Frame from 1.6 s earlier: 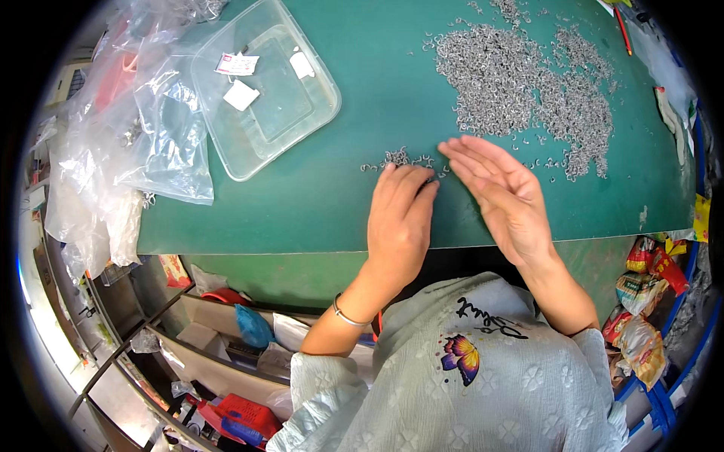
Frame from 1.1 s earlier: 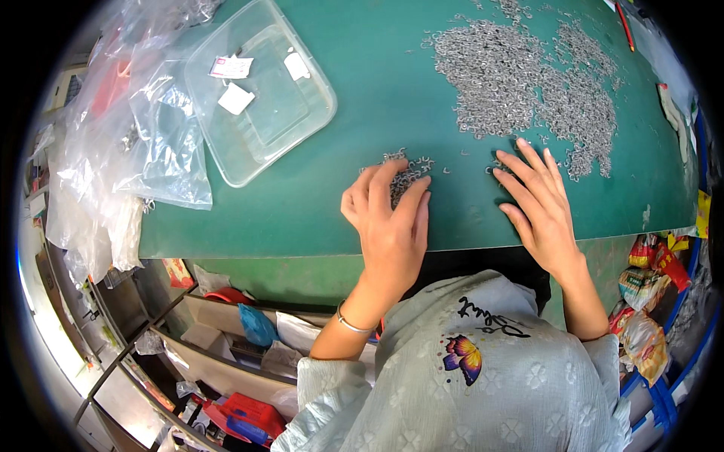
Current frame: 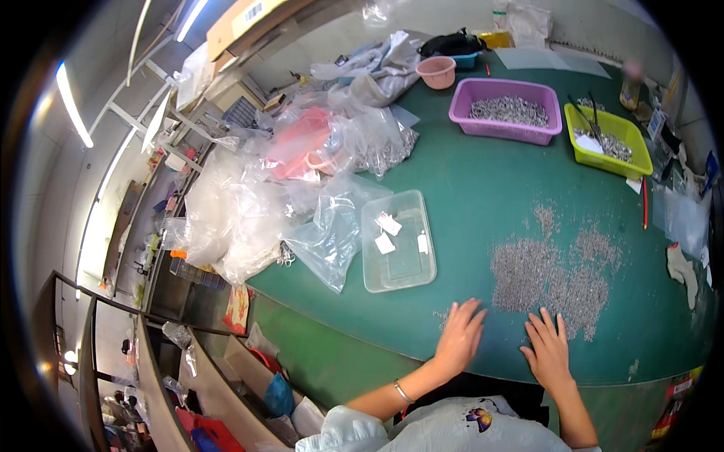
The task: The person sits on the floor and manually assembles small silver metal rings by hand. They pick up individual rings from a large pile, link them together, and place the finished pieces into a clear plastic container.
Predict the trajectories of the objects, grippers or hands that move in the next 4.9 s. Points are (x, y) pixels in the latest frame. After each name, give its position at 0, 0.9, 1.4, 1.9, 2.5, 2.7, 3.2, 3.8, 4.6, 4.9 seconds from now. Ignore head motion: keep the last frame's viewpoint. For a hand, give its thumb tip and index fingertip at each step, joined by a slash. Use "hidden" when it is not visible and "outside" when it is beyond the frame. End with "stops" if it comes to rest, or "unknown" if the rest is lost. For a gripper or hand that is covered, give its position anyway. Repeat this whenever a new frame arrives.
small silver metal ring: hidden hidden hidden hidden hidden hidden hidden hidden (509, 335) (527, 354)
left hand: (480, 326)/(484, 306) (528, 334)/(535, 315) (542, 317)/(548, 306) (542, 316)/(541, 300) (529, 318)/(539, 300) (531, 338)/(545, 322) (512, 322)/(521, 307) (494, 345)/(499, 321) (506, 335)/(506, 329) (519, 353)/(522, 342)
right hand: (521, 353)/(527, 326) (544, 336)/(542, 317) (567, 319)/(566, 313) (555, 323)/(563, 313) (572, 336)/(573, 329) (560, 349)/(562, 335) (572, 331)/(576, 317) (544, 353)/(548, 342) (534, 358)/(536, 349) (525, 362)/(531, 347)

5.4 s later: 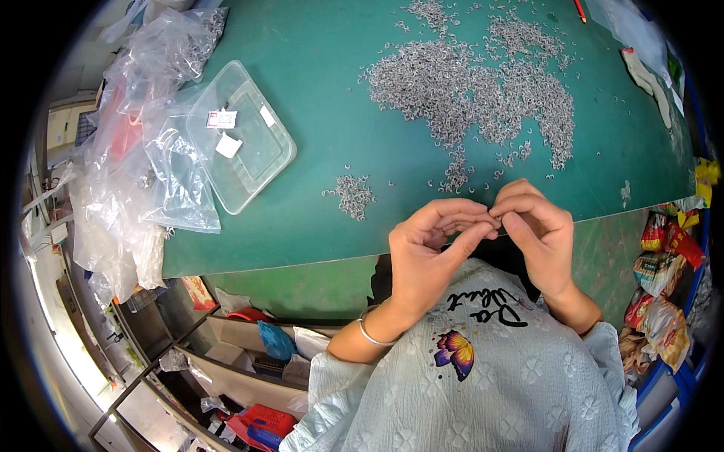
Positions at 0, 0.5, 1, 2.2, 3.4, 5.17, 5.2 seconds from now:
smartphone in clear plastic bag: hidden hidden hidden hidden (151, 84) (344, 118) (351, 120)
left hand: (482, 227)/(481, 205) (486, 237)/(488, 209) (424, 207)/(420, 193) (465, 202)/(487, 177) (144, 105)/(154, 92) (320, 202)/(339, 151) (329, 204)/(347, 157)
right hand: (496, 221)/(491, 213) (496, 223)/(488, 225) (534, 173)/(484, 179) (449, 229)/(444, 158) (459, 106)/(449, 102) (437, 89)/(357, 83) (446, 93)/(360, 88)

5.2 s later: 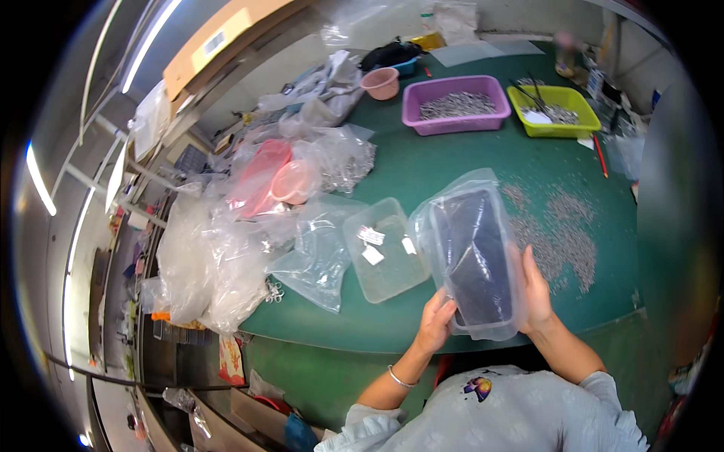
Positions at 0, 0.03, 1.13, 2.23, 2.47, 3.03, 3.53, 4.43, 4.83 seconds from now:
smartphone in clear plastic bag: (473, 258) (476, 260) (550, 287) (533, 276) (523, 272) (377, 207) (285, 177) (294, 185) (336, 175)
left hand: (446, 304)/(459, 278) (449, 307)/(462, 283) (502, 332)/(512, 313) (512, 352)/(504, 305) (510, 343)/(499, 301) (389, 249)/(379, 227) (277, 183)/(281, 182) (275, 188)/(278, 194) (419, 246)/(412, 230)
right hand: (521, 247)/(484, 240) (524, 249)/(485, 243) (572, 258)/(519, 260) (556, 250)/(511, 244) (548, 247)/(501, 245) (513, 271)/(491, 260) (503, 289)/(494, 276) (536, 276)/(533, 261) (537, 286)/(542, 261)

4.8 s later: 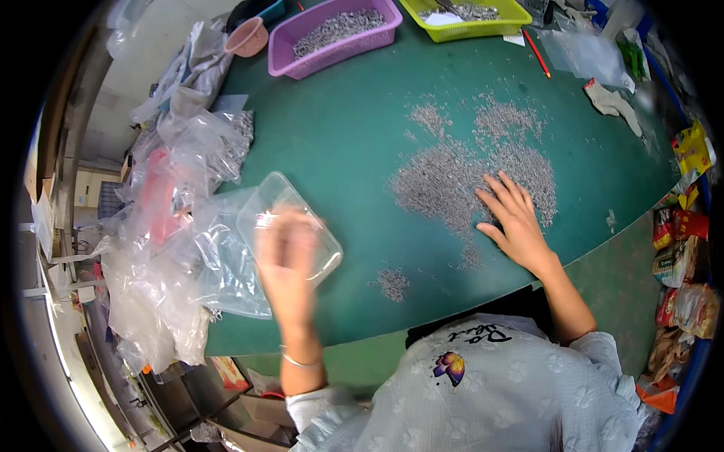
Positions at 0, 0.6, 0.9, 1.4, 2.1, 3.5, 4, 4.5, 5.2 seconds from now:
left hand: (309, 234)/(295, 216) (459, 259)/(457, 236) (453, 280)/(443, 261) (465, 260)/(464, 246) (480, 275)/(481, 271) (468, 269)/(470, 254) (462, 260)/(461, 251) (469, 266)/(468, 257) (470, 277)/(472, 270)
right hand: (485, 223)/(484, 191) (523, 224)/(525, 214) (500, 264)/(498, 248) (501, 258)/(501, 248) (501, 269)/(499, 261) (513, 252)/(516, 243) (517, 251)/(519, 243) (510, 258)/(512, 253) (515, 253)/(516, 247)

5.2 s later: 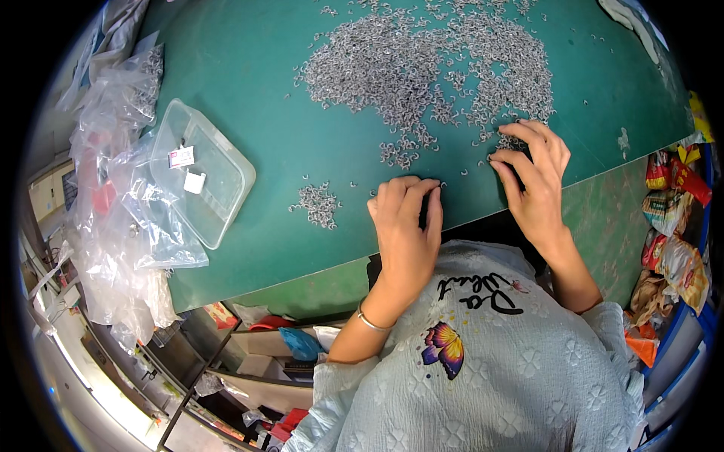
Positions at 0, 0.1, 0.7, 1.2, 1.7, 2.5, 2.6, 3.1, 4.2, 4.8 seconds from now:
left hand: (431, 193)/(433, 184) (429, 189)/(430, 180) (441, 190)/(445, 168) (465, 160)/(470, 142) (450, 173)/(450, 165) (448, 185)/(450, 171) (448, 186)/(451, 172) (469, 156)/(477, 137) (455, 168)/(456, 156) (453, 166)/(459, 155)
right hand: (495, 163)/(498, 155) (495, 163)/(499, 155) (490, 161)/(495, 154) (492, 146)/(492, 135) (492, 157)/(495, 152) (487, 163)/(486, 153) (489, 164)/(490, 154) (496, 158)/(498, 151) (494, 161)/(499, 150) (500, 180)/(503, 176)

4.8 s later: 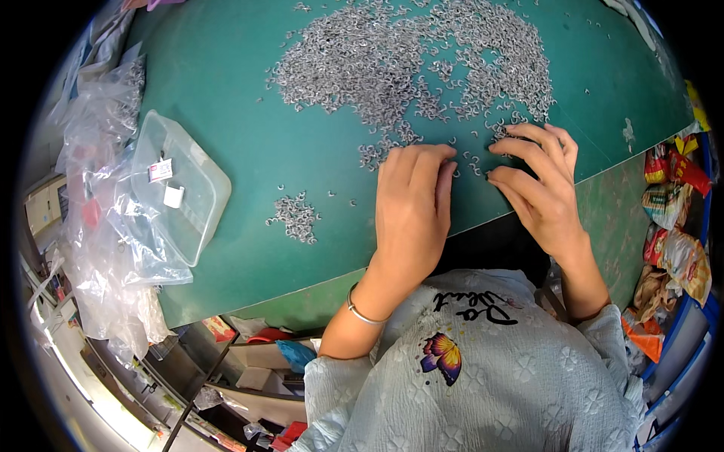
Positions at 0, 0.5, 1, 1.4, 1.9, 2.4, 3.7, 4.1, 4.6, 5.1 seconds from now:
left hand: (444, 168)/(450, 155) (444, 165)/(447, 149) (447, 158)/(447, 147) (440, 152)/(443, 139) (439, 169)/(445, 151) (440, 197)/(447, 174) (432, 218)/(425, 190) (463, 284)/(467, 261) (456, 272)/(453, 258) (440, 263)/(433, 251)
right hand: (498, 182)/(501, 176) (491, 148)/(493, 136) (481, 144)/(483, 132) (476, 142)/(478, 132) (492, 164)/(494, 156) (508, 161)/(500, 145) (489, 194)/(484, 167) (461, 234)/(465, 148) (426, 253)/(419, 177) (358, 258)/(343, 182)

